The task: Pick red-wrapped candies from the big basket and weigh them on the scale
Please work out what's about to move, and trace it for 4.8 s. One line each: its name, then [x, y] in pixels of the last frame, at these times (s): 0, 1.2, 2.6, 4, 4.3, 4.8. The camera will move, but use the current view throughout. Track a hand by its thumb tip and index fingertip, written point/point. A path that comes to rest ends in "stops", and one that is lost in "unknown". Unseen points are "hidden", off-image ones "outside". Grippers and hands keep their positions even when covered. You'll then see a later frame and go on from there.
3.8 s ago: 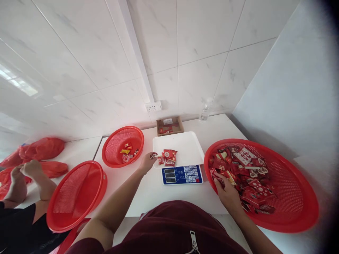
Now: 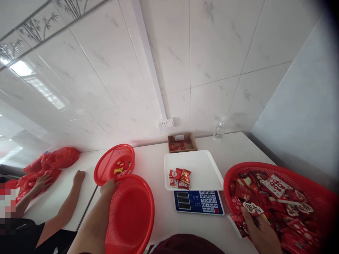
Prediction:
bunch of red-wrapped candies: [180, 179] [180, 179] [169, 179] [151, 167] stops
small handful of red and white candies: [247, 217] [246, 215] [244, 214] [173, 164] stops
handful of red-wrapped candies: hidden hidden hidden hidden [292, 228] [293, 211]
right hand: [241, 208]/[242, 213] [241, 208]/[241, 211] [241, 206]/[241, 212] [285, 215]/[289, 211] [289, 214]/[291, 209] [283, 200]/[286, 204]

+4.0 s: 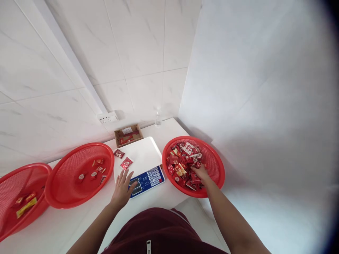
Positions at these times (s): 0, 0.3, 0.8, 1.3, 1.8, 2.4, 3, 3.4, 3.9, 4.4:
small handful of red and white candies: [123, 159] [123, 159] [123, 159] [123, 159] [123, 159] [123, 162] [125, 165] [126, 165] [124, 164] [121, 167]
handful of red-wrapped candies: hidden [195, 171] [193, 161] [138, 166] [136, 165] [134, 166] [133, 167] [133, 167] [132, 167] [131, 169]
left hand: [134, 182]/[133, 173] [131, 186]/[131, 177] [132, 187]/[132, 178] [129, 185]/[127, 175] [133, 174]/[124, 158] [133, 171]/[128, 159] [127, 166]/[125, 157] [127, 167]/[124, 157] [128, 168]/[126, 158] [119, 184]/[112, 172]
right hand: [192, 166]/[194, 162] [193, 164]/[194, 161] [189, 157]/[190, 159] [135, 162]/[136, 163] [139, 153]/[139, 152] [138, 167]/[136, 161] [141, 165]/[139, 162] [142, 165]/[140, 162] [138, 169]/[133, 164] [169, 168]/[168, 165]

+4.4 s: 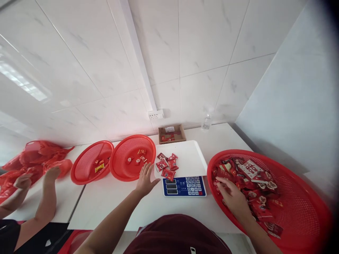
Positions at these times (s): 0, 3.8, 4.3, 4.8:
red plastic basket: [133, 157] [125, 161] [120, 160] [123, 160]
left hand: [159, 177]/[154, 164] [127, 181]/[129, 180] [121, 178]/[124, 179] [126, 180]/[129, 175]

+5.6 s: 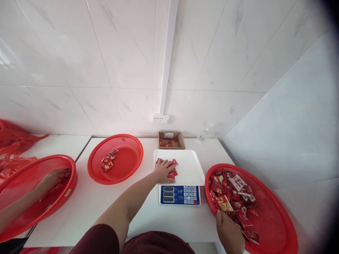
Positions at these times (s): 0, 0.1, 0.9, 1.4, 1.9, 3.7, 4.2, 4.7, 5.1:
red plastic basket: [33, 198] [33, 198] [33, 198] [33, 198] [33, 198] [33, 198] [66, 203] [96, 208] [99, 202]
left hand: [176, 182]/[176, 166] [176, 181]/[175, 166] [167, 168]/[163, 157] [135, 177]/[131, 166] [170, 179]/[174, 173] [113, 185]/[112, 175] unknown

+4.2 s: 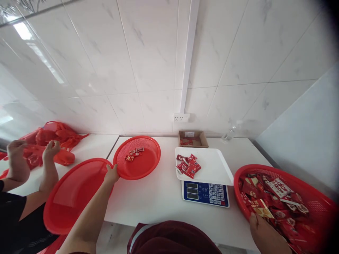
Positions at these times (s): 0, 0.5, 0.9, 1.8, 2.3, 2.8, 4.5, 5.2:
red plastic basket: [106, 184] [128, 192] [132, 185] [142, 172] stops
small handful of red and white candies: [182, 163] [182, 163] [182, 163] [181, 160] [139, 181] stops
handful of red-wrapped candies: [192, 166] [192, 166] [192, 166] [192, 166] [192, 166] [198, 164] [148, 171] [148, 171]

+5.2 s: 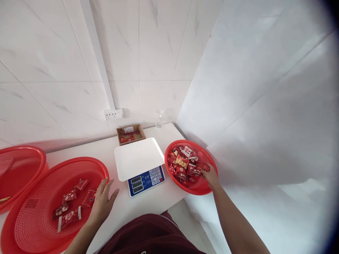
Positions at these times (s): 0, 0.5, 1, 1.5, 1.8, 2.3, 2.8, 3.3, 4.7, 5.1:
handful of red candy packets: hidden [151, 168] [127, 177] [127, 180] [129, 178] [127, 171] [128, 166] stops
left hand: [115, 189]/[113, 181] [141, 174]/[141, 170] [123, 182]/[120, 179] [125, 187]/[122, 180] [127, 186]/[122, 178] [124, 175]/[120, 170] [121, 165]/[122, 163] [120, 168]/[122, 166] [146, 197]/[146, 196] [157, 198]/[155, 196]

